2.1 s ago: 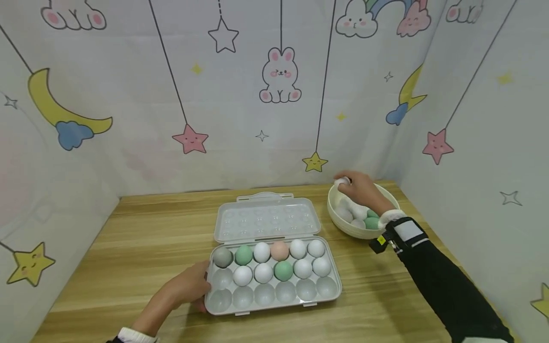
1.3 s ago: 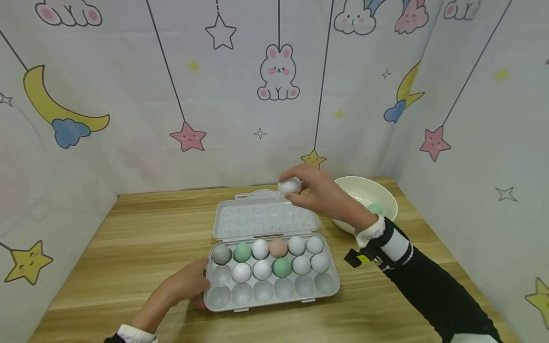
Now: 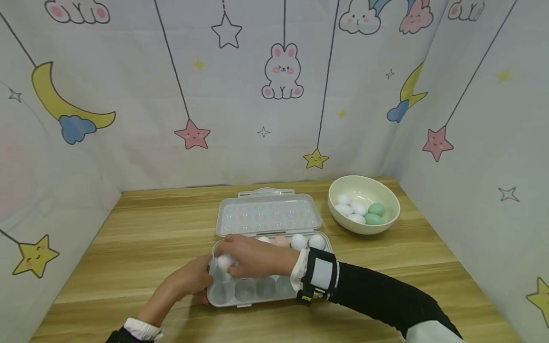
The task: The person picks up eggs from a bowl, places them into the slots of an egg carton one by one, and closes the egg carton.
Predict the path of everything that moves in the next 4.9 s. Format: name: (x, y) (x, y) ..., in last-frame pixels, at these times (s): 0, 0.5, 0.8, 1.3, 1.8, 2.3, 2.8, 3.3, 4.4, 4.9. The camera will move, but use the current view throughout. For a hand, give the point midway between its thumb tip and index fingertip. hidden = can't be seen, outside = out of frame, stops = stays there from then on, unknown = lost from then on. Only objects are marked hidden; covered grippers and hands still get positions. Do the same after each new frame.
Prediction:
white egg: (226, 261) (222, 272) (222, 274) (225, 270) stops
right hand: (219, 261) (218, 267) (219, 269) (223, 257) (266, 213) (322, 180) (337, 181) (337, 189) (336, 200) (336, 200)

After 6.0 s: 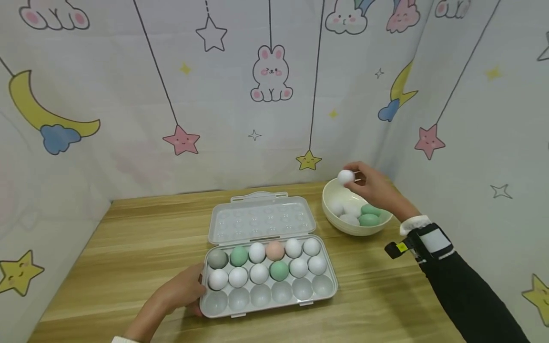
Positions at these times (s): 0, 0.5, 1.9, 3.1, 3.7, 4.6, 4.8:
white egg: (346, 177) (348, 194) (325, 277) (321, 284) stops
right hand: (339, 178) (338, 193) (317, 276) (312, 286) (326, 248) (338, 193) (335, 191)

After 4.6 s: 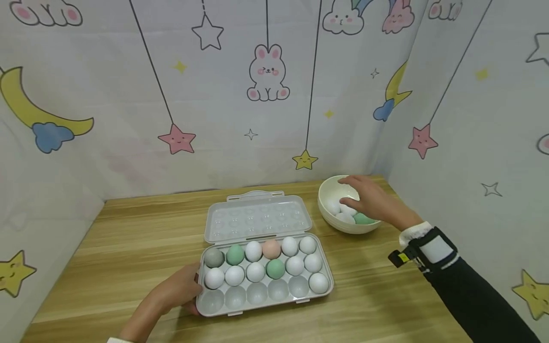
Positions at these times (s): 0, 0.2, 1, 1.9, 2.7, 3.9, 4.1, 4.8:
white egg: (333, 207) (333, 207) (333, 207) (329, 205) (331, 199) (325, 204) (320, 216) (307, 254)
right hand: (334, 192) (331, 190) (322, 199) (320, 204) (321, 198) (317, 205) (312, 216) (301, 255)

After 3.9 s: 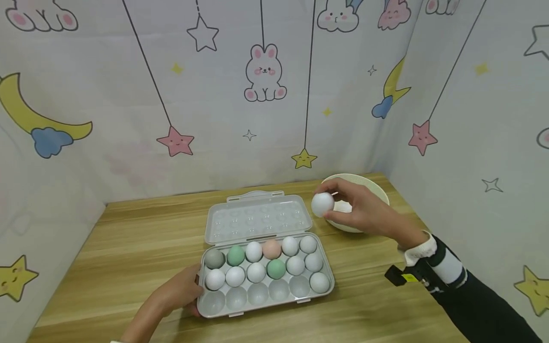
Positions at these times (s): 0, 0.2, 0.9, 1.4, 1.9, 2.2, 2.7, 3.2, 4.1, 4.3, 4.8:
white egg: (323, 204) (317, 216) (305, 255) (301, 276) (300, 284) stops
right hand: (315, 205) (310, 216) (300, 255) (294, 276) (293, 283) (294, 284) (294, 285) (302, 266) (347, 204) (353, 196) (356, 193)

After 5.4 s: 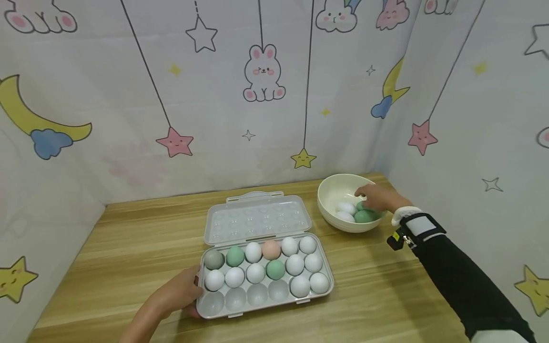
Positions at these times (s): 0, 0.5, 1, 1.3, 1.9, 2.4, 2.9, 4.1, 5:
green egg: (364, 206) (361, 204) (362, 204) (362, 203) (365, 193) (362, 187) (342, 189) (286, 272) (281, 291)
right hand: (352, 200) (350, 203) (350, 205) (351, 202) (351, 190) (348, 183) (332, 186) (275, 271) (271, 291)

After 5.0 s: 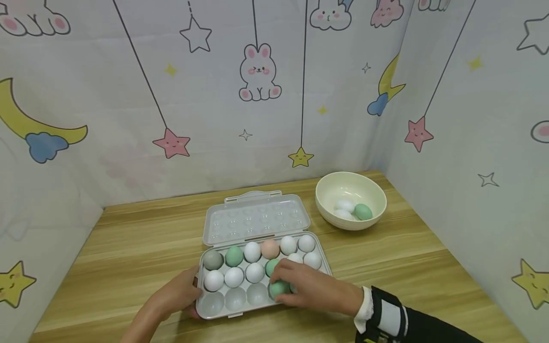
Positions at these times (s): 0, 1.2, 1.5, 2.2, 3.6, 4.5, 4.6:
right hand: (270, 290) (283, 266) (302, 239) (340, 193) (329, 201) stops

